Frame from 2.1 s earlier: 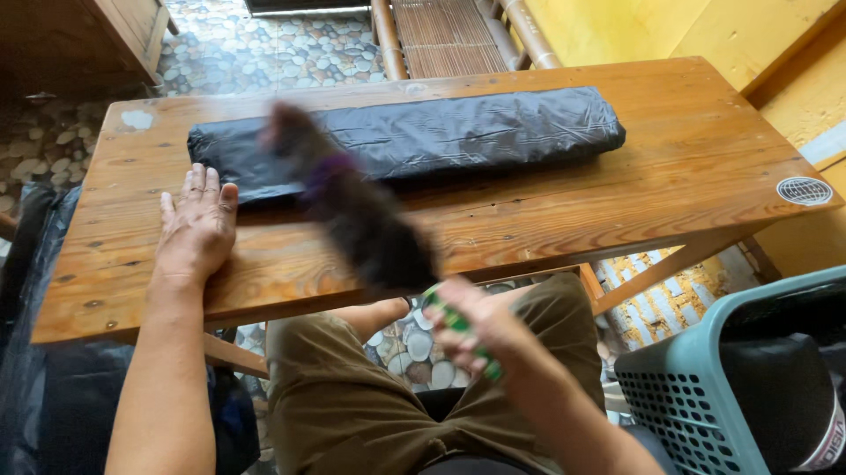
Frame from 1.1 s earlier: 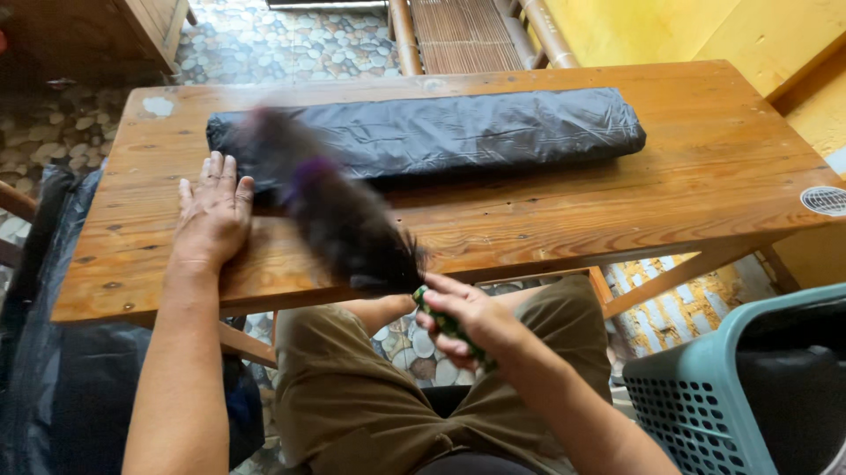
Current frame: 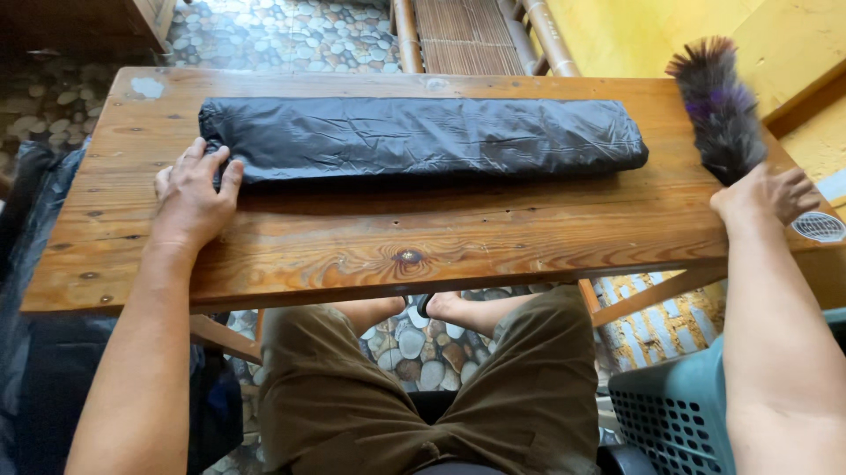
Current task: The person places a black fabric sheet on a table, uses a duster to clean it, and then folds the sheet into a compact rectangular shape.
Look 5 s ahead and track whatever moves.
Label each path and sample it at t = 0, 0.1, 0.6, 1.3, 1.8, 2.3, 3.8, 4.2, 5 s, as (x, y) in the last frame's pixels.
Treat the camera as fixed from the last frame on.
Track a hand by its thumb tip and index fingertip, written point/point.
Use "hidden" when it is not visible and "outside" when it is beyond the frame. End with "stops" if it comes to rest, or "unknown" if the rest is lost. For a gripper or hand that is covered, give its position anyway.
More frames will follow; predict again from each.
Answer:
black fabric sheet: (423, 139) (423, 139) (433, 140) (432, 147) (455, 136) (463, 144) (471, 149) (469, 150) (479, 151)
feather duster with green handle: (730, 139) (720, 118) (674, 56) stops
left hand: (239, 171)/(230, 161) (231, 156)/(220, 155) (251, 140)/(235, 148) (227, 148)/(222, 129) (230, 163)/(242, 147) (220, 152)/(244, 131) (310, 141)/(291, 121) (275, 133)/(246, 115) (266, 153)/(237, 180)
right hand: (731, 194)/(760, 177) (711, 155)/(734, 137) (604, 138)/(607, 146) (627, 149)/(622, 136) (655, 135)/(653, 135) unknown

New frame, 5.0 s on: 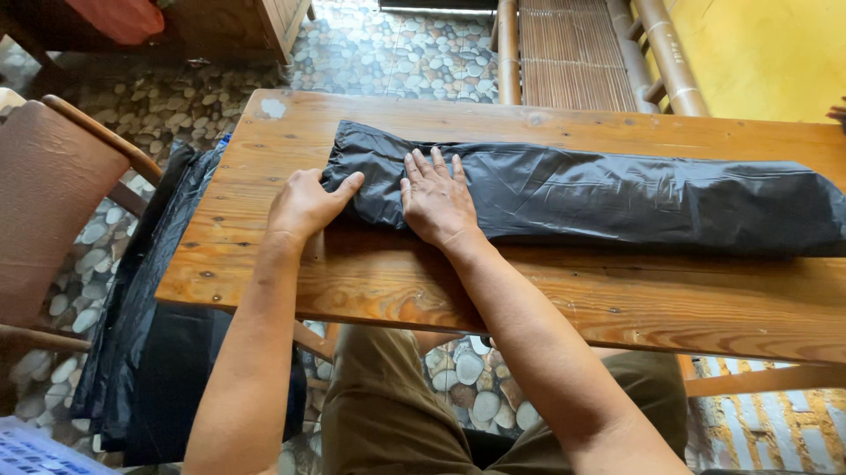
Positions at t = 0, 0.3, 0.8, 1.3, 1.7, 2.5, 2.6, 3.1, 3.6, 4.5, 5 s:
black fabric sheet: (579, 198) (583, 196) (592, 198) (610, 199) (635, 202) (636, 201) (635, 199) (632, 199) (620, 204) (638, 203) (632, 203)
left hand: (364, 182)/(334, 202) (365, 167)/(342, 174) (411, 193)/(378, 170) (414, 209)/(385, 177) (418, 222)/(424, 165) (448, 198)/(444, 180) (459, 173)/(442, 146) (482, 190)/(463, 153) (492, 194)/(472, 156) (493, 191)/(486, 153) (498, 193)/(487, 158)
right hand: (404, 190)/(409, 166) (404, 189)/(409, 166) (404, 186)/(409, 163) (411, 179)/(403, 157) (471, 142)/(452, 136) (475, 153)/(481, 130) (475, 153)/(480, 130) (503, 150)/(497, 119) (488, 196)/(492, 167) (548, 173)/(542, 156) (521, 184)/(526, 166)

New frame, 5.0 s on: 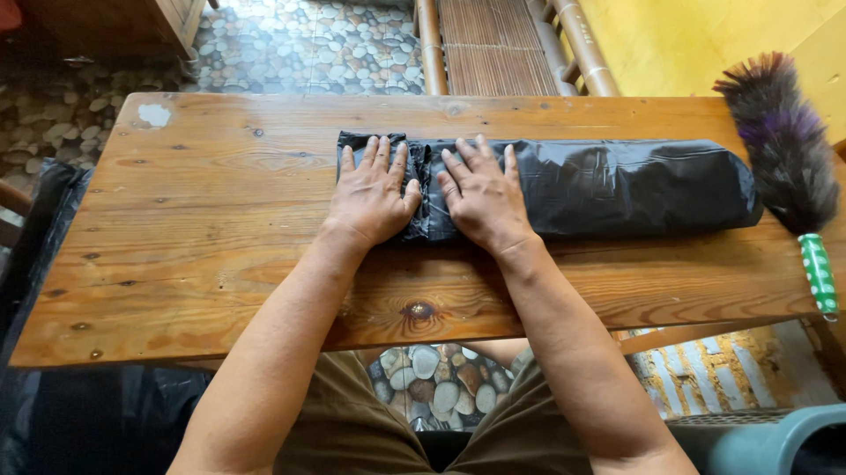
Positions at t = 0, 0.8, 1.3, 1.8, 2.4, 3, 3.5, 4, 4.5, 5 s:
black fabric sheet: (550, 189) (550, 191) (550, 188) (550, 188) (556, 186) (567, 186) (569, 188) (553, 186) stops
left hand: (419, 191)/(406, 154) (419, 191)/(405, 154) (412, 185)/(401, 154) (358, 150)/(341, 134) (366, 182)/(360, 189) (427, 209)/(395, 190) (409, 206)/(387, 185) (398, 223)/(364, 168) (408, 230)/(383, 162) (419, 228)/(428, 171)
right hand: (440, 179)/(445, 159) (434, 186)/(429, 167) (414, 207)/(411, 177) (412, 217)/(410, 186) (414, 212)/(412, 179) (424, 199)/(414, 169) (449, 184)/(450, 163) (428, 193)/(433, 159) (429, 197)/(428, 163) (445, 226)/(455, 160)

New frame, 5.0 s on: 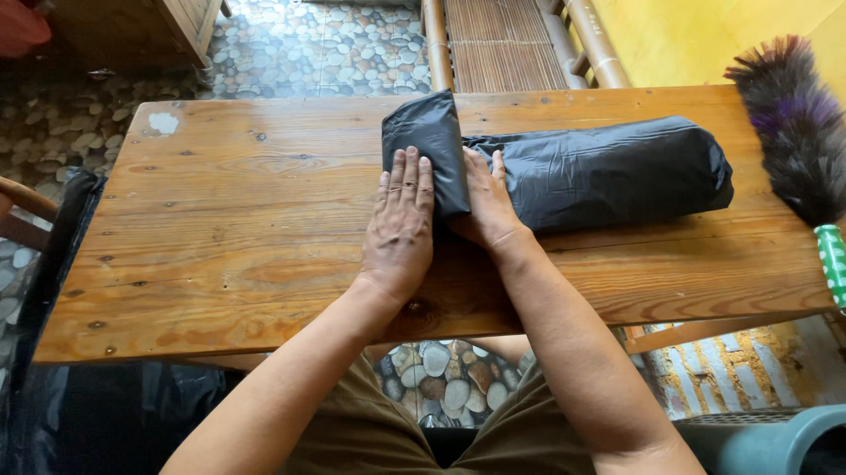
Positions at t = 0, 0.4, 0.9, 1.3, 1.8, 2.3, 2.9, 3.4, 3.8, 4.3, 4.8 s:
black fabric sheet: (555, 177) (555, 174) (552, 175) (560, 178) (554, 175) (550, 181) (546, 179) (537, 184) (540, 184) (532, 182) (533, 185)
left hand: (417, 226)/(424, 169) (429, 221)/(436, 173) (436, 225)/(441, 184) (453, 167)/(447, 143) (461, 173)/(445, 155) (466, 166)/(472, 142) (468, 167)/(475, 148) (467, 179)/(508, 146) (520, 200)/(509, 159) stops
right hand: (445, 223)/(453, 157) (477, 163)/(462, 141) (456, 176)/(446, 155) (457, 178)/(448, 163) (479, 180)/(477, 158) (458, 233)/(462, 199) (443, 252)/(450, 207) (536, 195)/(555, 166) (550, 182)/(561, 162) (574, 175)/(590, 154) (591, 166)/(612, 143)

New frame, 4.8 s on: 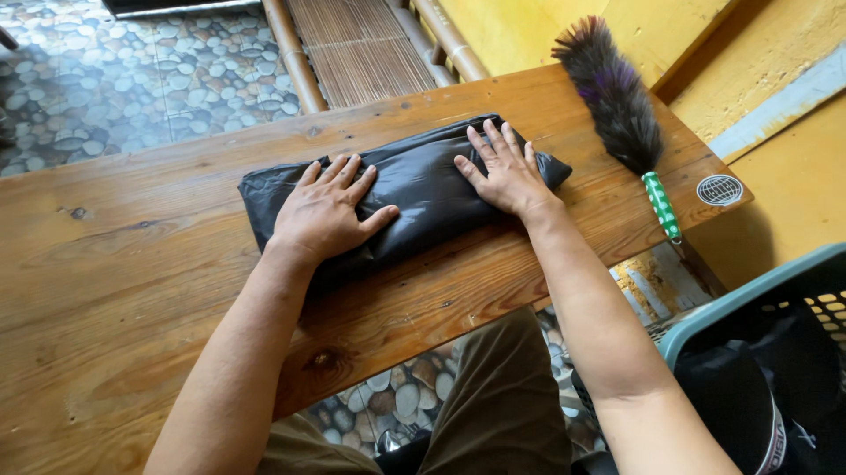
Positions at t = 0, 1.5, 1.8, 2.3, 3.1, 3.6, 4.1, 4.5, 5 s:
black fabric sheet: (410, 198) (416, 196) (415, 190) (416, 191) (418, 184) (379, 199) (369, 219) (360, 230) (373, 199)
left hand: (399, 219)/(377, 178) (414, 234)/(413, 195) (415, 234)/(413, 195) (415, 234)/(414, 194) (412, 236)/(411, 193) (408, 233)/(404, 191) (381, 194)/(399, 170) (372, 190)/(362, 129) (378, 194)/(373, 167)
right hand: (457, 168)/(472, 141) (474, 155)/(483, 126) (548, 196)/(567, 193) (521, 185)/(528, 184) (475, 189)/(494, 173) (453, 213)/(463, 170) (435, 249)/(408, 185) (415, 261)/(373, 217) (402, 289)/(368, 228)

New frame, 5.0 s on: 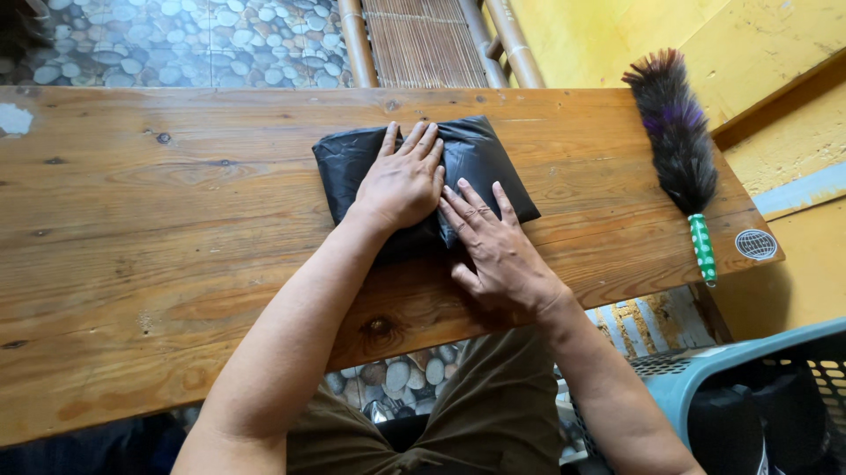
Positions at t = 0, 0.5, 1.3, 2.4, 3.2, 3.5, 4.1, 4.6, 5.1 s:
black fabric sheet: (443, 182) (455, 177) (439, 184) (429, 164) (364, 186) (365, 188) (370, 121) (392, 114) (357, 122)
left hand: (446, 179)/(444, 150) (452, 182)/(446, 169) (439, 204)/(429, 183) (428, 178)/(423, 167) (358, 135)/(302, 130) (360, 147)/(291, 143) (327, 101)/(322, 99) (338, 111)/(337, 110) (249, 95)/(296, 111)
right hand: (453, 274)/(437, 210) (436, 252)/(432, 218) (503, 226)/(494, 237) (436, 213)/(473, 186) (438, 246)/(394, 201) (437, 239)/(392, 202) (438, 215)/(453, 181) (394, 196)/(400, 182) (381, 209)/(414, 186)

